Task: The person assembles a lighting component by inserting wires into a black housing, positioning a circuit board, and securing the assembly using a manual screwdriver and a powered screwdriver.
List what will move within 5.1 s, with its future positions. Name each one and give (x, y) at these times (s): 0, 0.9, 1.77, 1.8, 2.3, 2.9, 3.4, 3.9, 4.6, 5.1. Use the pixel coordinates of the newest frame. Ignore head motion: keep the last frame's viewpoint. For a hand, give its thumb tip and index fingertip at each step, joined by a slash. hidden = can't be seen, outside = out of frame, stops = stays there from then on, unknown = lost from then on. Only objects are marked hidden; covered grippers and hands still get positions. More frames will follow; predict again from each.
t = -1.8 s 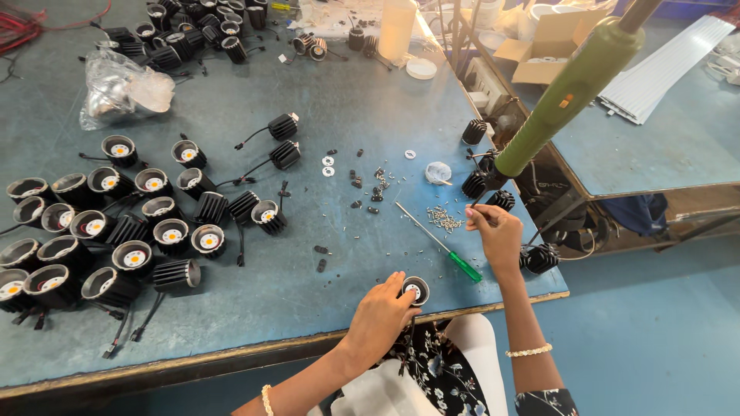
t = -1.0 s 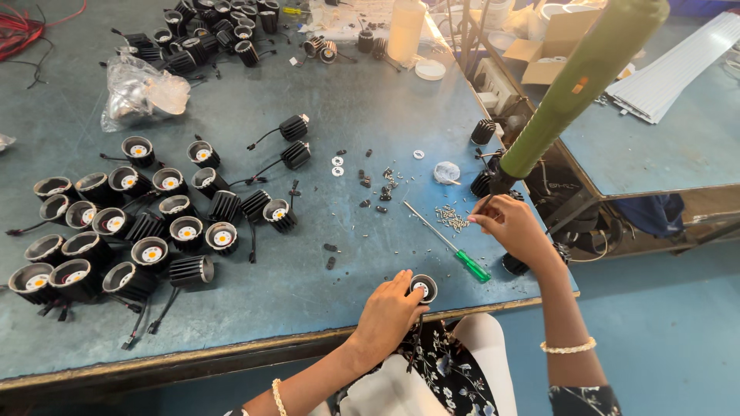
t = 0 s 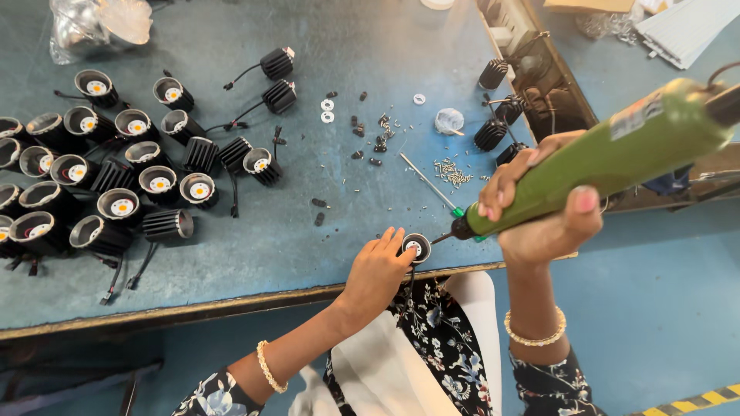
green electric screwdriver: (590, 164) (512, 178) (601, 160) (602, 160) (607, 167) (609, 171) (611, 157) (610, 156) (612, 156) (603, 155)
left hand: (408, 266)/(411, 246) (421, 267)/(412, 252) (416, 256)/(410, 238) (415, 255)/(410, 238) (380, 208)/(377, 205) (390, 211)/(388, 208) (434, 255)/(417, 242) (436, 252)/(417, 240) (440, 252)/(418, 241) (432, 248)/(423, 237)
right hand: (586, 190)/(538, 166) (499, 203)/(478, 174) (623, 186)/(559, 167) (621, 187)/(558, 167) (620, 197)/(560, 172) (625, 199)/(560, 177) (662, 197)/(560, 162) (656, 194)/(563, 161) (655, 197)/(565, 165) (631, 185)/(552, 159)

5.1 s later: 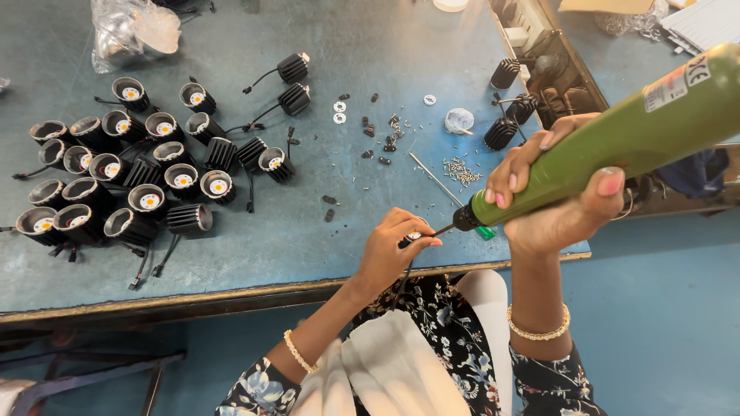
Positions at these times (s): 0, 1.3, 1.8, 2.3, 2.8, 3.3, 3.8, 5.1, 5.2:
green electric screwdriver: (604, 148) (599, 142) (592, 140) (587, 142) (591, 138) (580, 145) (556, 150) (515, 155) (515, 154)
left hand: (439, 244)/(431, 233) (413, 254)/(414, 238) (417, 255)/(414, 237) (416, 257)/(414, 243) (432, 255)/(411, 209) (436, 262)/(413, 219) (428, 262)/(418, 241) (428, 267)/(419, 248) (428, 269)/(420, 247)
right hand: (624, 176)/(552, 153) (595, 175)/(539, 152) (586, 171)/(534, 153) (586, 169)/(535, 153) (587, 169)/(535, 152) (584, 178)/(529, 157) (548, 182)/(504, 165) (505, 184)/(480, 161) (504, 184)/(481, 160)

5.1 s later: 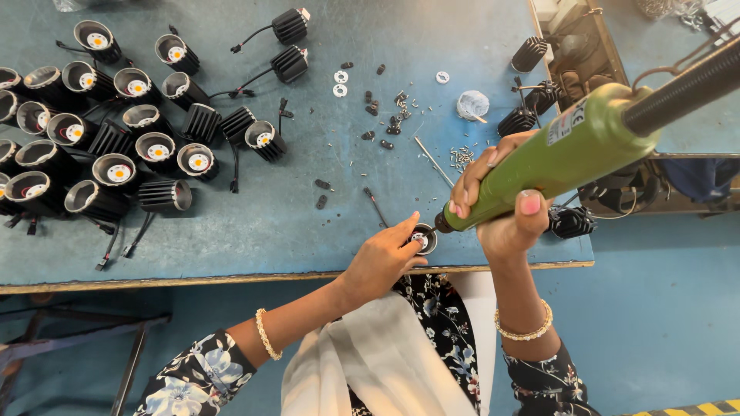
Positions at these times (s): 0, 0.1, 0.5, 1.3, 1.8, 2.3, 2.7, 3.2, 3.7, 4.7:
green electric screwdriver: (543, 162) (544, 161) (539, 162) (531, 156) (535, 154) (533, 154) (534, 152) (536, 151) (596, 153) (546, 149)
left hand: (424, 263)/(416, 242) (423, 264)/(417, 241) (422, 264)/(414, 243) (421, 261)/(416, 247) (422, 262)/(416, 248) (423, 261)/(416, 246) (422, 260)/(415, 247) (422, 258)/(415, 245) (420, 258)/(411, 233) (425, 259)/(410, 206)
right hand: (529, 197)/(499, 162) (529, 197)/(500, 161) (523, 199)/(493, 162) (515, 183)/(488, 157) (526, 178)/(493, 153) (520, 180)/(489, 154) (524, 176)/(490, 152) (532, 174)/(494, 148) (598, 182)/(531, 159) (542, 178)/(498, 156)

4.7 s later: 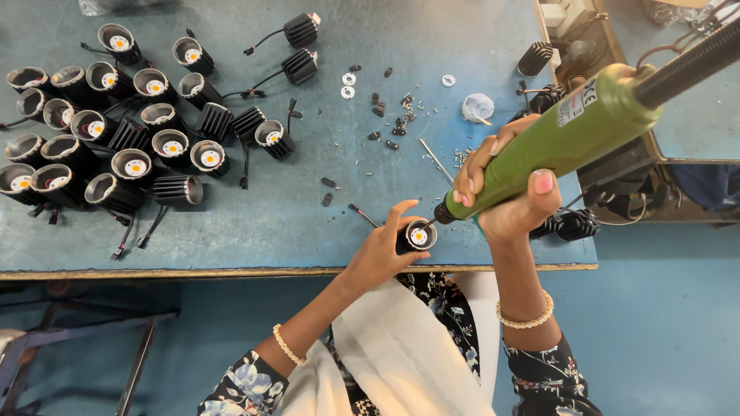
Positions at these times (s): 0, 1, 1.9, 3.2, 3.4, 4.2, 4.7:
green electric screwdriver: (547, 146) (523, 143) (524, 144) (545, 186) (543, 185) (540, 172) (587, 155)
right hand: (542, 173)/(501, 153) (453, 155)/(492, 145) (458, 159)/(481, 149) (476, 228)/(490, 193) (472, 212)/(486, 191) (468, 206)/(482, 186) (550, 156)/(562, 144)

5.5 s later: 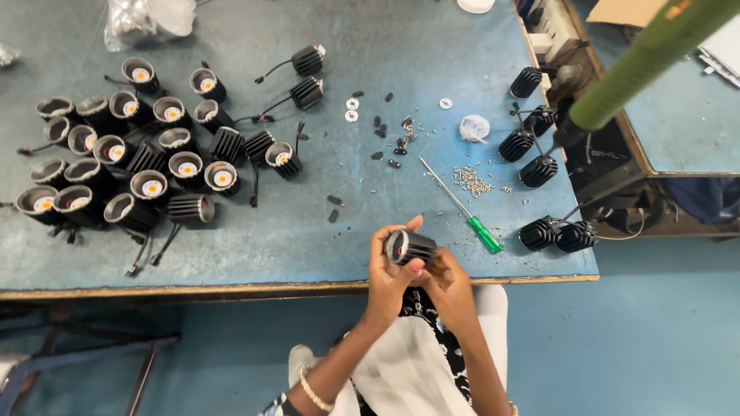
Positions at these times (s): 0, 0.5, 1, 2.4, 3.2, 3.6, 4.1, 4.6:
left hand: (422, 263)/(405, 230) (427, 283)/(425, 242) (419, 276)/(417, 224) (418, 264)/(413, 232) (414, 262)/(418, 251) stops
right hand: (416, 272)/(420, 253) (447, 254)/(450, 245) (428, 238)/(429, 233) (421, 260)/(427, 256) (433, 232)/(412, 216) (389, 142)/(380, 132) (388, 132)/(387, 129) (422, 188)/(419, 179)

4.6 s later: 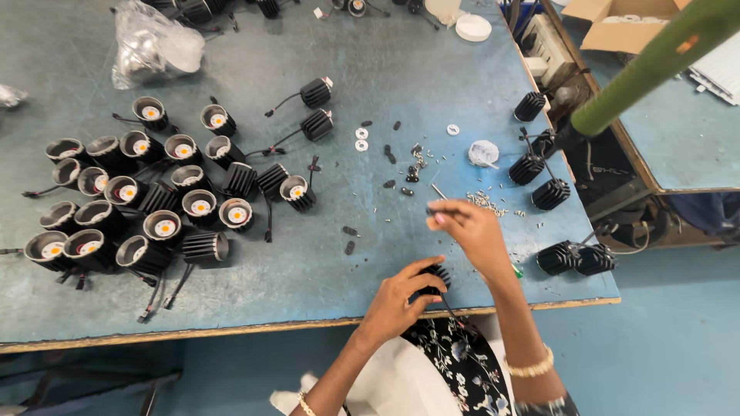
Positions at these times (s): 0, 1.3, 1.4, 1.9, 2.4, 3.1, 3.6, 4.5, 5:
green electric screwdriver: (656, 66) (656, 66) (656, 66) (656, 66) (656, 66) (656, 66) (656, 66) (656, 66) (639, 88)
small black plastic wire clip: (432, 211) (440, 274) (440, 274) (440, 274) (444, 274) hidden hidden hidden hidden
tiny silver screw: hidden hidden hidden hidden hidden hidden hidden (504, 186) (487, 203)
left hand: (433, 298)/(439, 287) (435, 295)/(443, 293) (434, 294)/(444, 294) (439, 285)/(439, 271) stops
right hand: (439, 218)/(433, 208) (448, 286)/(445, 273) (448, 286)/(444, 274) (447, 285)/(444, 278) (451, 284)/(450, 278) (435, 170)/(435, 164) (430, 155)/(433, 153) (506, 185)/(503, 185) (486, 207)/(486, 206)

